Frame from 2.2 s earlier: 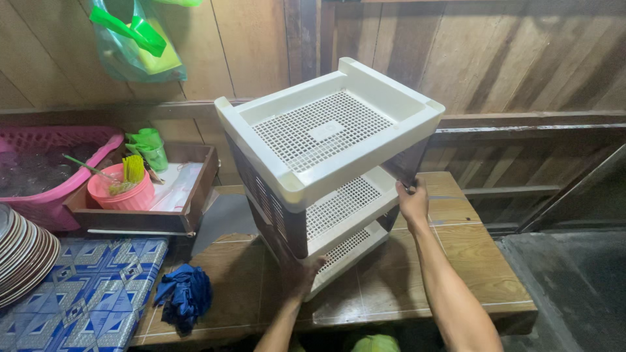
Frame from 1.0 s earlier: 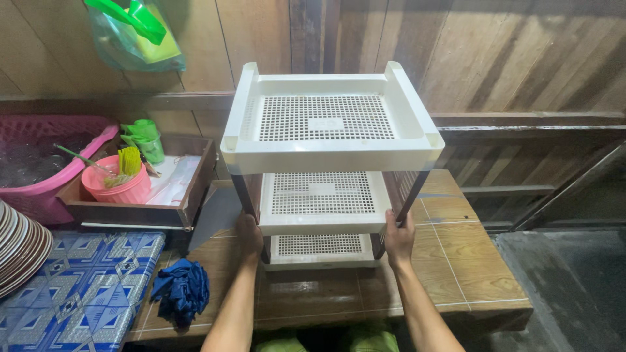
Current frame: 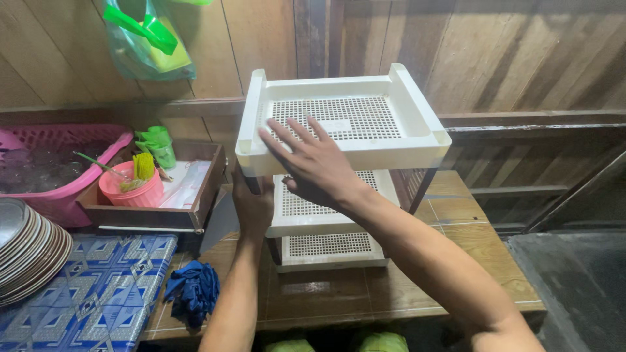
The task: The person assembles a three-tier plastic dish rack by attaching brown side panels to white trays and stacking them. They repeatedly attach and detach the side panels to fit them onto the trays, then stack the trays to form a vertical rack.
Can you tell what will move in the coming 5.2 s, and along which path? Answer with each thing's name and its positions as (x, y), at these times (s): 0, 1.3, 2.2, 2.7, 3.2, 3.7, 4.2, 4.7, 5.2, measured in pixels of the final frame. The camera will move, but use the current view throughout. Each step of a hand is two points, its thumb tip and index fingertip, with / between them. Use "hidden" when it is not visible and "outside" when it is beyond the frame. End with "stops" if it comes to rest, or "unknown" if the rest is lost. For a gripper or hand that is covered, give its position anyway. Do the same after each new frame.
white perforated plastic tray: (337, 124) (334, 123) (335, 111) (340, 81) (349, 83) (439, 139) (591, 237) (489, 250) (457, 246)
left hand: (270, 172)/(247, 152) (258, 111)/(238, 127) (260, 104)/(260, 110) (172, 75)/(203, 78) (306, 140)/(305, 127) (351, 185)/(340, 146) (485, 272)/(470, 214) (449, 282)/(427, 253) (429, 277)/(403, 257)
right hand: (291, 183)/(267, 132) (408, 97)/(428, 111) (413, 100)/(418, 108) (429, 90)/(422, 87) (411, 138)/(429, 135) (532, 221)/(545, 183) outside (550, 291)/(563, 278) (509, 273)/(513, 262)

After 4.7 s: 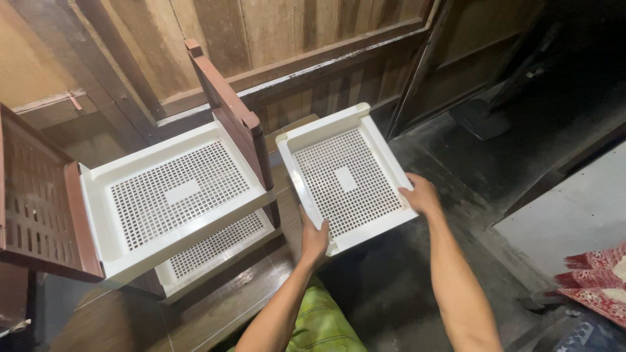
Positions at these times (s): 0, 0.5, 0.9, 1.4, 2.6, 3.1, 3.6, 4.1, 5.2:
white perforated plastic tray: (345, 179) (325, 184) (324, 185) (322, 183) (304, 187) stops
brown slotted side panel: (233, 112) (233, 112) (233, 112) (233, 112) (233, 112) (219, 111) (211, 96) (151, 133) (332, 161)
left hand: (326, 221)/(300, 203) (315, 219)/(288, 211) (315, 216)/(290, 210) (317, 216)/(290, 207) (203, 226)/(180, 224) (225, 172)/(235, 147) (207, 188)/(232, 144) (140, 162)/(138, 141) (332, 192)/(312, 182)
right hand: (399, 189)/(405, 174) (372, 185)/(373, 174) (368, 186)/(372, 175) (367, 183)/(373, 173) (248, 209)/(250, 181) (223, 144)/(231, 125) (235, 128)/(235, 122) (182, 217)/(163, 171) (358, 171)/(367, 159)

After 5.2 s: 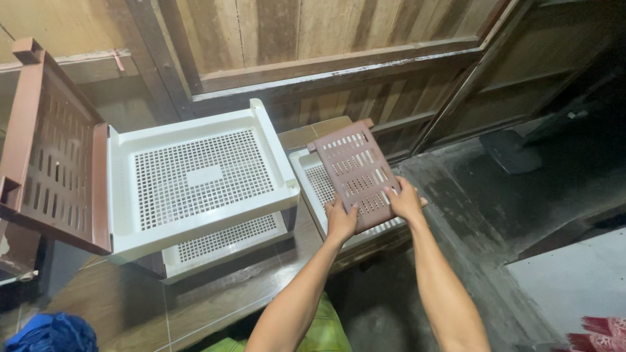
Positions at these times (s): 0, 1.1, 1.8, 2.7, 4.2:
brown slotted side panel: (359, 174) (344, 191) (330, 203) stops
brown slotted side panel: (59, 156) (59, 156) (59, 156) (48, 153) (106, 142)
left hand: (356, 206)/(336, 192) (357, 213)/(355, 211) (132, 254)/(85, 258) (93, 246)/(78, 231) (92, 213)/(60, 179)
right hand: (385, 189)/(395, 178) (367, 210)/(375, 203) (226, 184)/(239, 149) (52, 241)/(42, 231) (190, 173)/(186, 147)

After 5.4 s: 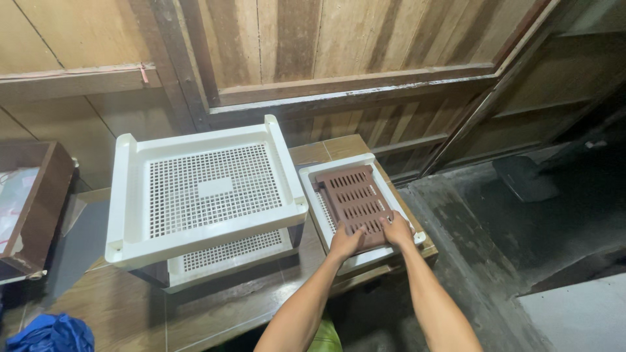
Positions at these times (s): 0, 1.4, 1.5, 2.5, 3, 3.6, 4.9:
white perforated plastic tray: (215, 187) (215, 187) (173, 210) (139, 230) (142, 227) (154, 218) (191, 205)
left hand: (363, 228)/(346, 221) (121, 265)/(86, 264) (130, 260)/(122, 248) (144, 255)/(137, 248) (148, 268)/(128, 246) (142, 262)/(119, 241) (286, 225)/(273, 214)
right hand: (379, 216)/(389, 209) (298, 209)/(293, 191) (293, 206)/(288, 195) (136, 267)/(88, 238) (134, 257)/(97, 241) (142, 256)/(93, 232) (282, 222)/(295, 203)

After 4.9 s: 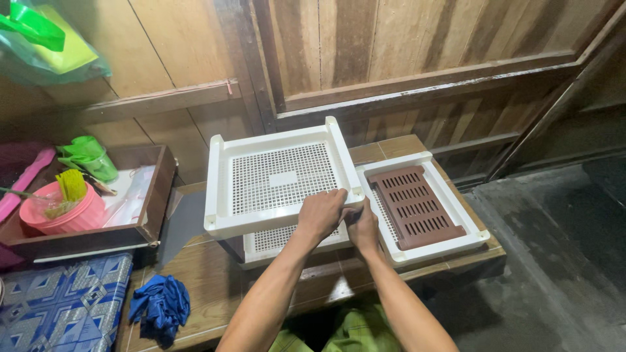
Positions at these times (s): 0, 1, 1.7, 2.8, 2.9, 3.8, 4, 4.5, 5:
white perforated plastic tray: (283, 179) (282, 178) (280, 178) (280, 180) (281, 180) (282, 178) (282, 178) (278, 172) (255, 130)
left hand: (351, 211)/(339, 200) (360, 217)/(351, 210) (361, 233)/(360, 224) (213, 189)/(186, 191) (229, 194)/(225, 202) (222, 196)/(221, 192) (222, 195)/(219, 190) (217, 191)/(215, 187) (166, 192)/(167, 179)
right hand: (345, 210)/(358, 193) (345, 182)/(352, 189) (343, 181)/(353, 180) (345, 182)/(352, 182) (344, 182)/(351, 181) (346, 182)/(352, 182) (346, 182)/(351, 181) (342, 174)/(348, 173) (325, 167)/(328, 163)

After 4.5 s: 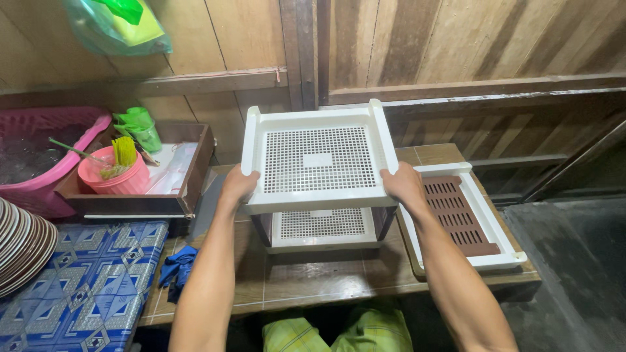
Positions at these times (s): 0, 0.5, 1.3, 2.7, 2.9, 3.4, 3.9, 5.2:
white perforated plastic tray: (317, 160) (302, 116) (308, 135) (473, 198) (460, 202) (458, 205) (452, 204) (438, 209)
white base tray with two brown side panels: (322, 223) (322, 223) (322, 223) (322, 223) (322, 223) (322, 223) (322, 223) (302, 214)
left hand: (256, 171)/(253, 167) (220, 164)/(216, 152) (248, 165)/(249, 152) (433, 226)/(412, 198) (424, 231)/(405, 203) (424, 232)/(406, 208) (428, 237)/(411, 219) (300, 239)/(271, 236)
right hand: (383, 170)/(388, 170) (368, 160)/(370, 158) (374, 143)/(396, 118) (519, 222)/(525, 204) (504, 223)/(511, 205) (502, 227)/(509, 210) (497, 225)/(507, 210) (368, 220)/(378, 204)

